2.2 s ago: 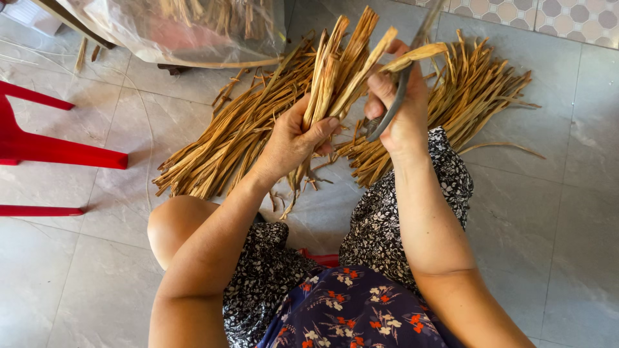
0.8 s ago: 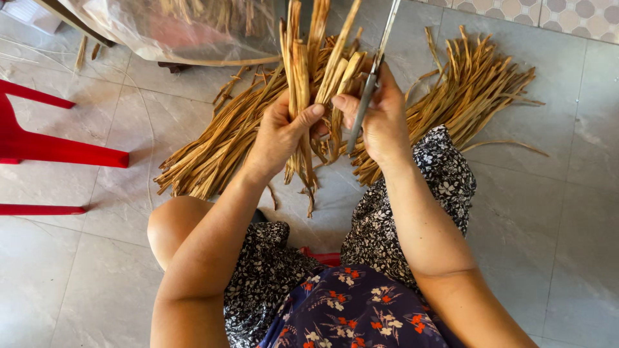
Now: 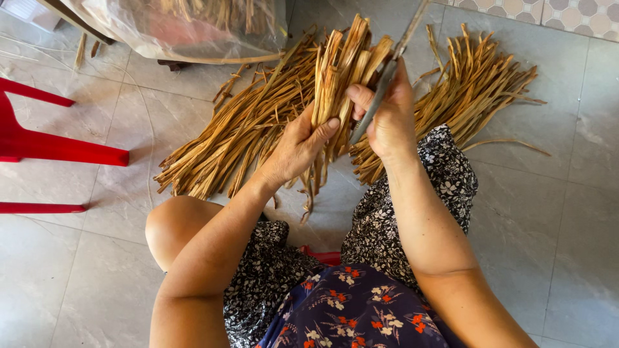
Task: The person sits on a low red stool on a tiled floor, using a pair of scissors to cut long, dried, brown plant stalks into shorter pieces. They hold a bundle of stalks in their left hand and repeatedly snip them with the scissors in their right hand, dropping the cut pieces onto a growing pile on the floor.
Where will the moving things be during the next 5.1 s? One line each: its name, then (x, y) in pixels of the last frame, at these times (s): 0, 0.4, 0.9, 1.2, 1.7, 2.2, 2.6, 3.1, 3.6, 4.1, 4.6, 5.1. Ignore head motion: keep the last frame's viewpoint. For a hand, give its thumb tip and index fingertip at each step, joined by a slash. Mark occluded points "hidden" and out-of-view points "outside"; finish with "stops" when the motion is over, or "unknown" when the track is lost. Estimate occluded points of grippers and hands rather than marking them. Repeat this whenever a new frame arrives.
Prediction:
large gray-handled scissors: (392, 66) (392, 66) (392, 66) (369, 76) (383, 74) (413, 68) (385, 82) (350, 99) (356, 97) (353, 100) (352, 98) (372, 80)
bundle of dried brown stalks: (335, 108) (338, 111) (337, 108) (331, 106) (334, 111) (297, 108) (274, 105) (247, 104) (242, 104) (249, 111) (248, 111) (267, 120)
left hand: (335, 119)/(336, 102) (343, 127)/(338, 116) (328, 113)/(333, 92) (321, 104)/(319, 68) (333, 114)/(341, 113) (303, 100)/(306, 113) (286, 89)/(290, 100) (268, 78)/(267, 67) (268, 85)/(261, 72) (277, 92)/(269, 77) (277, 94)/(269, 79) (300, 123)/(294, 89)
right hand: (351, 88)/(369, 64) (347, 96)/(358, 66) (348, 89)/(356, 71) (331, 98)/(346, 65) (338, 96)/(356, 70) (375, 80)/(404, 32) (352, 108)/(364, 60) (326, 137)/(333, 100) (334, 140)/(337, 96) (333, 140)/(334, 94) (332, 128)/(343, 102) (346, 109)/(360, 64)

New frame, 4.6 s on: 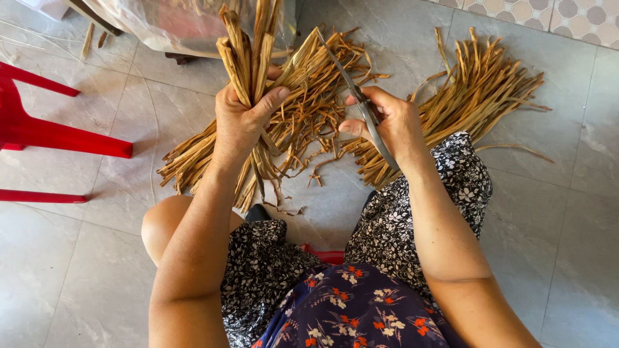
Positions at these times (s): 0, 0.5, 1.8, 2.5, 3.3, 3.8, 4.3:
large gray-handled scissors: (360, 98) (381, 80) (357, 88) (432, 58) (507, 74) (533, 79) (381, 97)
bundle of dried brown stalks: (255, 108) (275, 117) (278, 121) (338, 110) (271, 74) (202, 100) (267, 99)
left hand: (285, 92)/(278, 77) (307, 121)/(302, 88) (306, 112)/(307, 108) (341, 113)/(324, 81) (167, 30)/(178, 24) (185, 51)/(216, 41) (282, 104)/(303, 106)
right hand: (339, 127)/(351, 102) (354, 109)/(369, 64) (345, 112)/(347, 83) (379, 68)/(412, 31) (457, 90)/(484, 59) (537, 59)/(545, 41) (354, 131)/(368, 85)

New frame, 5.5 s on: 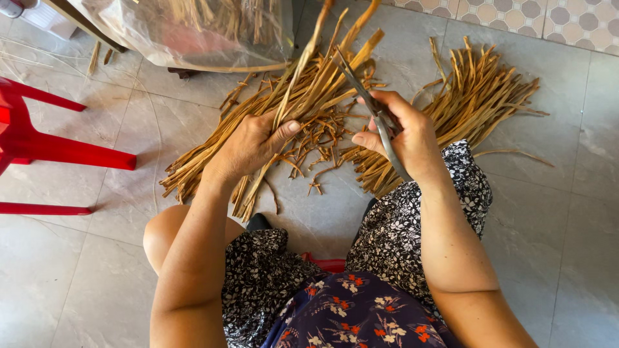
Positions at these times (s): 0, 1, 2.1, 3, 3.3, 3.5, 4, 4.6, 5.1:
large gray-handled scissors: (373, 107) (380, 113) (426, 90) (380, 104) (386, 98) (410, 92) (331, 135) (325, 135) (346, 135)
bundle of dried brown stalks: (285, 116) (290, 119) (264, 114) (244, 111) (241, 111) (229, 108) (223, 111) (271, 128) (256, 116)
left hand: (298, 126)/(297, 112) (294, 129)/(289, 110) (268, 131)/(273, 122) (248, 116)/(262, 122) (247, 116)/(261, 125) (234, 112)/(259, 108) (209, 113)/(254, 107) (266, 123)/(309, 134) (263, 104)/(273, 104)
right hand: (353, 140)/(364, 97) (361, 146)/(365, 110) (408, 109)/(402, 96) (351, 122)/(361, 96) (361, 121)/(367, 99) (388, 104)/(385, 89) (321, 157)/(314, 137) (319, 157)/(304, 126) (333, 138)/(329, 127)

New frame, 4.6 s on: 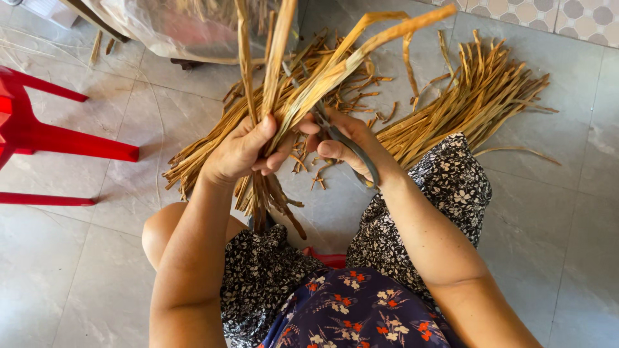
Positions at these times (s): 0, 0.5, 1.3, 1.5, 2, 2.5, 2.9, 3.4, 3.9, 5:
large gray-handled scissors: (329, 128) (350, 128) (341, 132) (341, 126) (307, 120) (383, 102) (583, 128) (615, 140) (533, 125) (427, 83)
bundle of dried brown stalks: (273, 121) (257, 108) (269, 112) (268, 108) (272, 94) (355, 111) (461, 113) (458, 129) hidden hidden
left hand: (268, 116)/(312, 127) (264, 94)/(275, 95) (285, 102)/(290, 93) (282, 99)/(288, 90) (264, 62)/(280, 71) (372, 165)/(368, 124) (425, 148)/(418, 133) (418, 173)/(403, 163) (372, 151)/(366, 138) (242, 159)/(229, 152)
right hand: (322, 151)/(306, 119) (337, 131)/(332, 119) (323, 155)/(325, 129) (329, 152)/(331, 130) (295, 156)/(315, 89) (355, 101)/(358, 83) (585, 89)/(589, 90) outside (543, 110)/(538, 94) (408, 89)/(412, 78)

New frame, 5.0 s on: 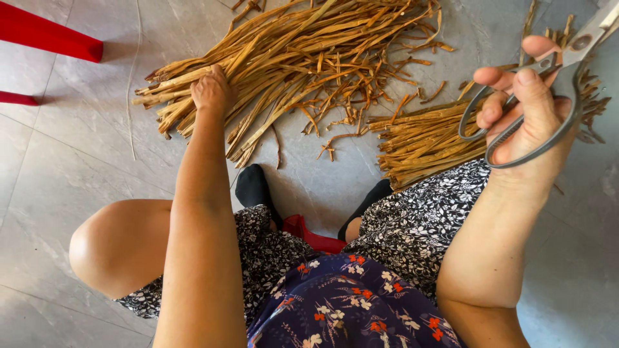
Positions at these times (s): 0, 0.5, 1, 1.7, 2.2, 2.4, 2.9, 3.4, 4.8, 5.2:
large gray-handled scissors: (551, 75) (582, 88) (593, 92) (440, 152) (588, 112) (565, 131) (568, 88) (388, 86) (590, 104) (569, 104)
bundle of dried brown stalks: (247, 68) (252, 62) (278, 44) (401, 126) (518, 120) (488, 118) (394, 74) (384, 63) (396, 103) (409, 109)
left hand: (236, 87)/(219, 74) (265, 65)/(260, 63) outside (402, 39)/(429, 57) (470, 193)/(511, 81) (461, 169)/(476, 90) (428, 44)/(434, 51) (409, 20)/(401, 39) (413, 117)/(418, 102) (419, 125)/(430, 105)
right hand: (522, 76)/(528, 58) (552, 89)/(563, 60) (567, 85)/(575, 50) (386, 160)/(446, 100) (522, 131)/(545, 74) (510, 148)/(507, 96) (505, 94)/(549, 47) (376, 113)/(408, 81) (538, 107)/(570, 72) (502, 105)/(540, 82)

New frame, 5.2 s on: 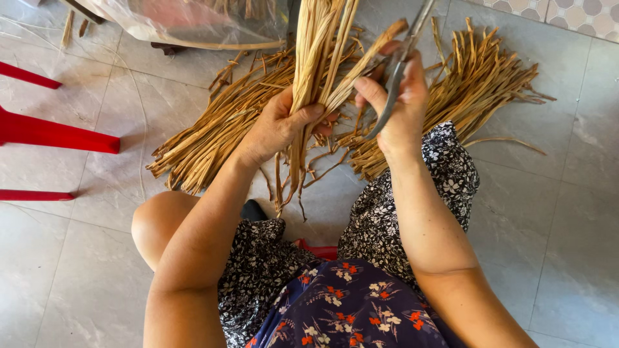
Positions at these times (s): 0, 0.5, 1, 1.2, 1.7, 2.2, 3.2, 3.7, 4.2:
large gray-handled scissors: (399, 64) (430, 54) (367, 90) (365, 90) (366, 91) (379, 85) (398, 90) (413, 74) (358, 107)
bundle of dried brown stalks: (308, 97) (282, 92) (250, 91) (247, 91) (242, 90) (235, 90) (280, 114) (284, 115) (281, 122)
left hand: (320, 106)/(330, 95) (300, 98)/(302, 96) (269, 80)/(269, 80) (266, 79)/(267, 78) (266, 79)/(265, 78) (260, 79)/(259, 77) (295, 123)/(298, 114) (300, 133)/(298, 123) (301, 135)/(298, 120)
right hand: (358, 76)/(376, 56) (399, 60)/(418, 36) (347, 111)/(348, 82) (343, 113)/(349, 88) (346, 117)/(351, 90) (363, 106)/(363, 89) (370, 110)/(378, 62) (380, 102)/(398, 50) (347, 139)/(350, 90)

